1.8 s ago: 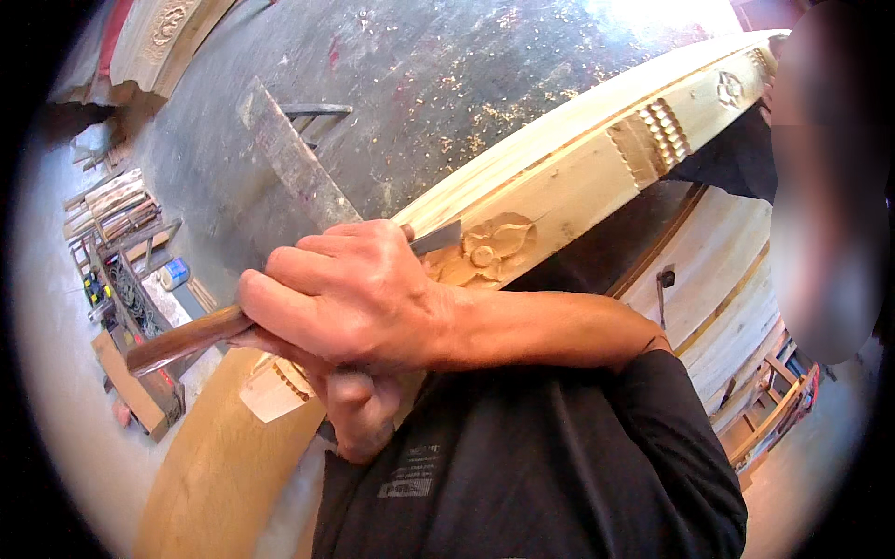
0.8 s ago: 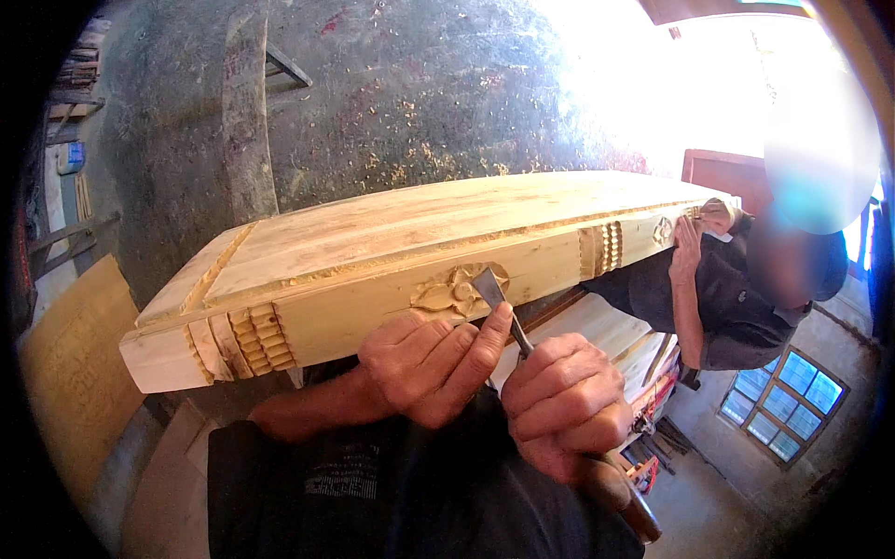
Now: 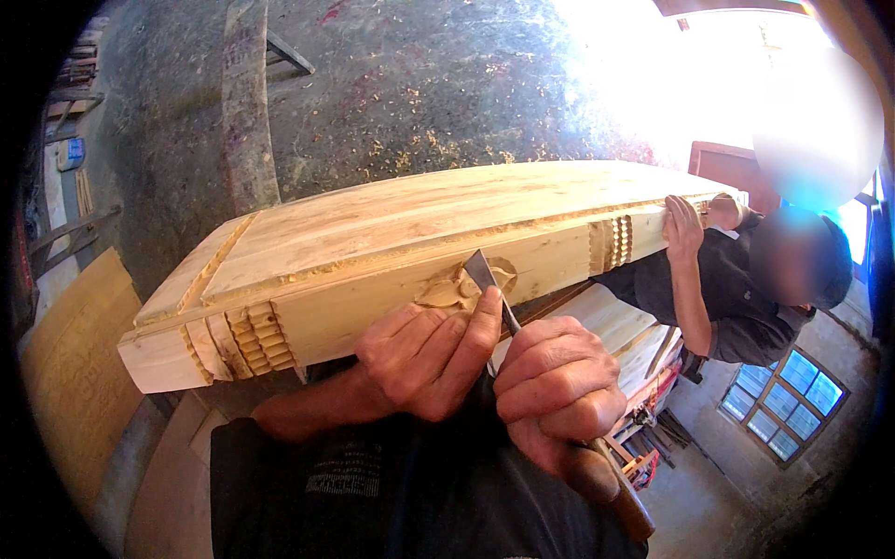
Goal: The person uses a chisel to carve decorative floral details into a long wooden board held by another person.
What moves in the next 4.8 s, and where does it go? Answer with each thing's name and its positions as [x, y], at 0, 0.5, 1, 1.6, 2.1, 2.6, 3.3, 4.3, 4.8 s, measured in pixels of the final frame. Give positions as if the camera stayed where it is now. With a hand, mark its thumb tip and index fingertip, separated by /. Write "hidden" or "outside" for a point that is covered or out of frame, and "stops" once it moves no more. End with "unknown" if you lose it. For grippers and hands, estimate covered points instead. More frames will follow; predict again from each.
long chisel with dark wooden handle: [551, 386] [569, 370] [579, 380] [318, 361] [270, 307] [277, 307] [290, 307] [293, 301] [287, 300]
left hand: [478, 325]/[484, 289] [465, 323]/[487, 281] [470, 326]/[479, 286] [347, 368]/[327, 315] [265, 443]/[249, 307] [273, 448]/[253, 327] [287, 434]/[261, 306] [290, 427]/[262, 294] [294, 421]/[261, 282]
right hand: [617, 496]/[537, 423] [620, 444]/[555, 399] [663, 454]/[562, 397] [274, 335]/[335, 250] [229, 373]/[259, 333] [228, 393]/[273, 339] [239, 394]/[283, 340] [246, 433]/[263, 335] [237, 389]/[251, 335]

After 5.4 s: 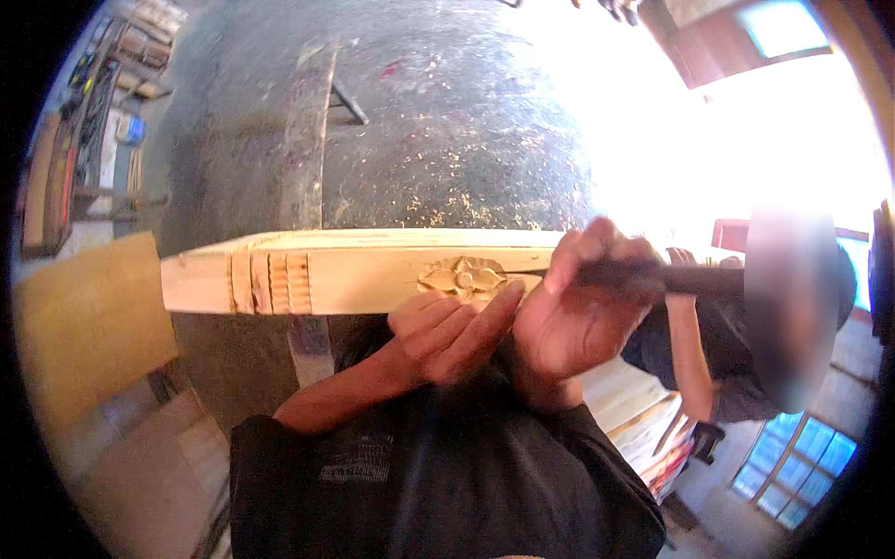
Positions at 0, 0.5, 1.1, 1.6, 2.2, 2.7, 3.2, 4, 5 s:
long chisel with dark wooden handle: [615, 277] [581, 347] [545, 338] [539, 330] [538, 328] [541, 323] [562, 297] [567, 274] [564, 272]
left hand: [491, 315]/[508, 286] [498, 306]/[510, 272] [498, 308]/[500, 271] [501, 308]/[491, 274] [507, 305]/[493, 269] [495, 298]/[485, 261] [490, 294]/[491, 249] [499, 293]/[524, 251] [493, 290]/[517, 250]
right hand: [639, 307]/[620, 253] [597, 414]/[571, 382] [593, 440]/[541, 365] [606, 434]/[542, 364] [608, 431]/[544, 364] [569, 392]/[535, 349] [571, 304]/[545, 313] [572, 271]/[553, 265] [564, 265]/[548, 260]

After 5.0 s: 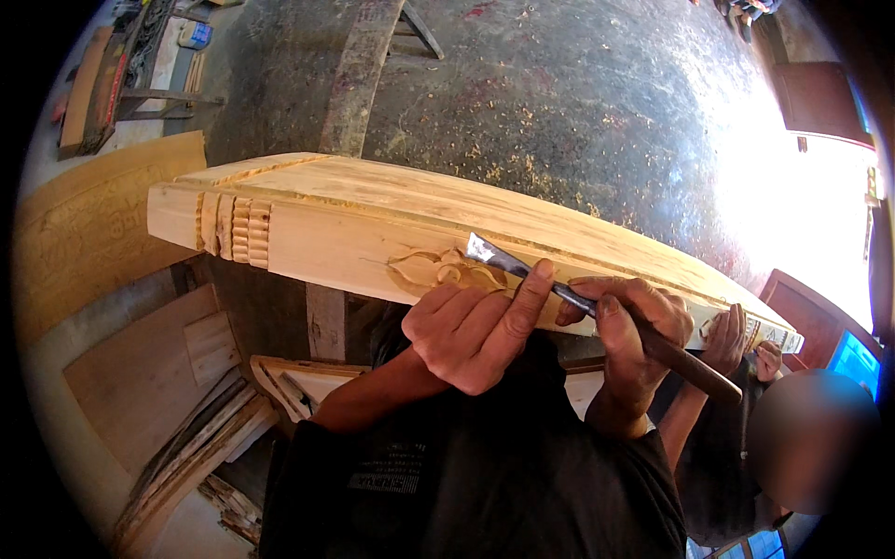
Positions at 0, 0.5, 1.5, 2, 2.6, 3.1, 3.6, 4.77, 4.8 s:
long chisel with dark wooden handle: [594, 307] [597, 309] [599, 292] [612, 273] [604, 327] [609, 294] [612, 289] [605, 265] [605, 264]
left hand: [500, 295]/[543, 259] [504, 291]/[540, 258] [512, 281]/[539, 247] [516, 270]/[531, 235] [518, 307]/[534, 282] [516, 286]/[545, 257] [516, 286]/[543, 253] [506, 294]/[539, 235] [506, 297]/[538, 237]
right hand: [597, 298]/[581, 282] [596, 298]/[580, 281] [594, 288]/[580, 271] [598, 273]/[581, 249] [589, 332]/[578, 309] [609, 294]/[586, 267] [604, 284]/[580, 264] [602, 267]/[579, 243] [600, 272]/[579, 247]

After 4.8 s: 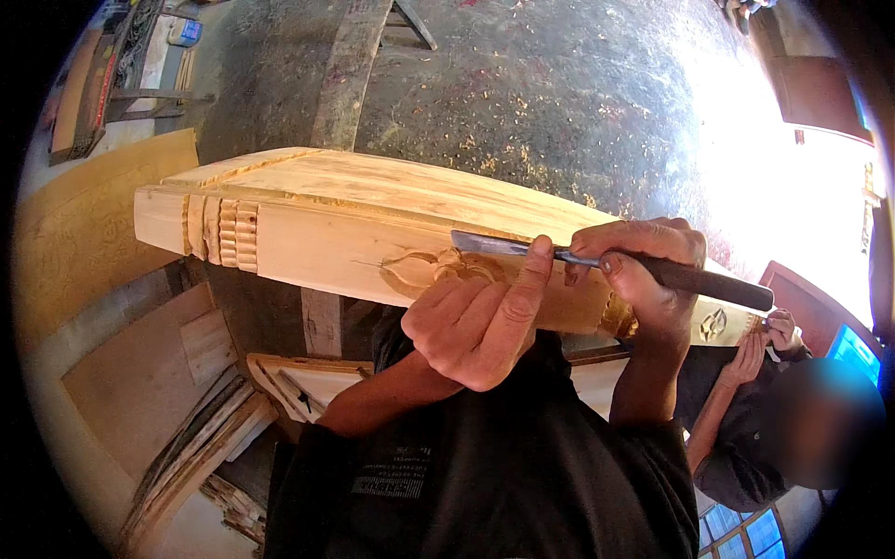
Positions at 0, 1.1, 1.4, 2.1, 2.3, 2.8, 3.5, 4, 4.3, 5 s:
long chisel with dark wooden handle: [610, 264] [641, 261] [596, 366] [327, 380] [333, 380] [347, 385] [345, 387] [343, 385] [329, 376] [331, 373]
left hand: [506, 297]/[540, 236] [515, 328]/[514, 298] [500, 321]/[506, 294] [457, 286]/[460, 249] [406, 292]/[398, 256] [413, 286]/[401, 263] [412, 284]/[405, 260] [412, 282]/[404, 258] [413, 288]/[403, 262] [419, 297]/[410, 272]
right hand: [604, 273]/[582, 246] [619, 269]/[631, 233] [570, 345]/[583, 322] [296, 390]/[310, 361] [269, 461]/[312, 415] [320, 514]/[351, 428] [315, 510]/[346, 426] [307, 504]/[339, 420] [288, 486]/[327, 412] [285, 481]/[325, 405]

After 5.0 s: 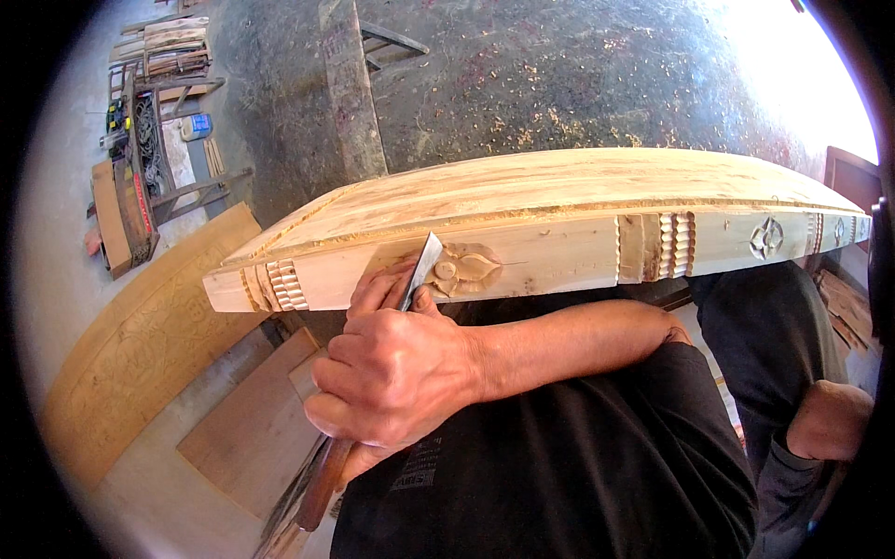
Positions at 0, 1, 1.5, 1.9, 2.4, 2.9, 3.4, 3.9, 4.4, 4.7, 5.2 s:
long chisel with dark wooden handle: [373, 372] [409, 396] [731, 285] [726, 342] [731, 317] [719, 309] [712, 288] [710, 303] [690, 299] [620, 300] [611, 267]
left hand: [447, 291]/[426, 273] [502, 315]/[487, 298] [464, 262]/[430, 245] [448, 249]/[431, 238] [390, 236]/[390, 218] [417, 254]/[446, 244] [431, 236]/[440, 223] [408, 307]/[398, 300] [588, 298]/[587, 275] [551, 295]/[567, 253] [542, 275]/[548, 225]
right hand: [346, 462]/[363, 396] [377, 406]/[398, 395] [774, 215]/[682, 288] [814, 357]/[688, 338] [839, 362]/[727, 324] [837, 352]/[707, 311] [828, 307]/[687, 284] [769, 325]/[669, 256] [742, 323]/[683, 275] [648, 318]/[624, 284] [619, 270]/[605, 250]

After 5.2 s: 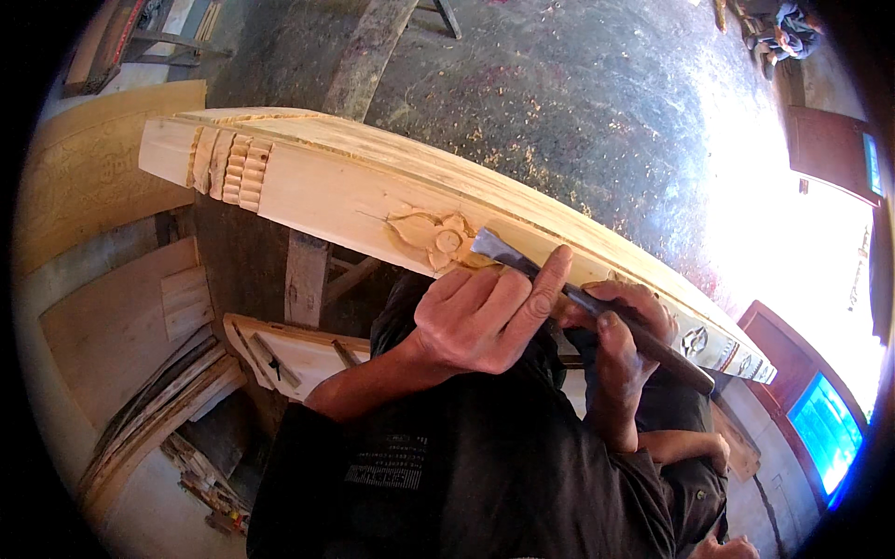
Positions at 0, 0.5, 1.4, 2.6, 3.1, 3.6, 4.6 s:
left hand: [522, 288]/[565, 246] [524, 287]/[564, 245] [519, 286]/[555, 244] [520, 284]/[554, 242] [521, 283]/[552, 246] [524, 283]/[550, 245] [509, 282]/[540, 237]

